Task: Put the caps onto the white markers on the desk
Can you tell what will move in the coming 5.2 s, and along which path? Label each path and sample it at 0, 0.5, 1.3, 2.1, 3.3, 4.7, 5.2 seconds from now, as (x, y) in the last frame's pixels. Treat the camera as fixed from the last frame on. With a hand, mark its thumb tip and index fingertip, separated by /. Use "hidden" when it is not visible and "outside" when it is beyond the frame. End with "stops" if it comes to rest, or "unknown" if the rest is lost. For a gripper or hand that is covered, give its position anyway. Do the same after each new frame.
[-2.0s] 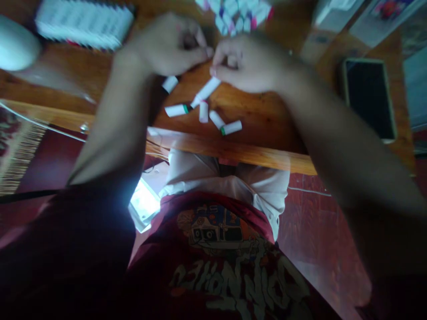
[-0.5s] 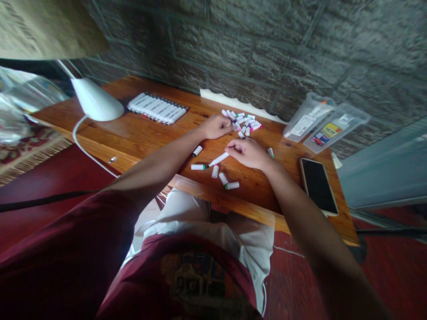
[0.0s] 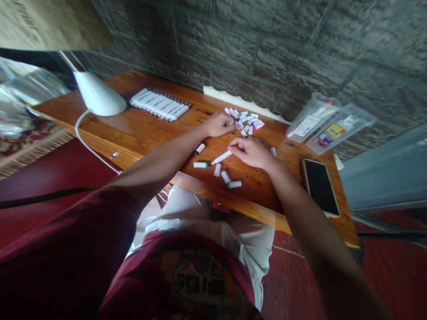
left hand: (239, 128)/(225, 130) (239, 128)/(226, 130) (239, 128)/(226, 131) (239, 129)/(227, 133) (237, 131)/(231, 129) (238, 133)/(233, 133) (235, 133)/(234, 133)

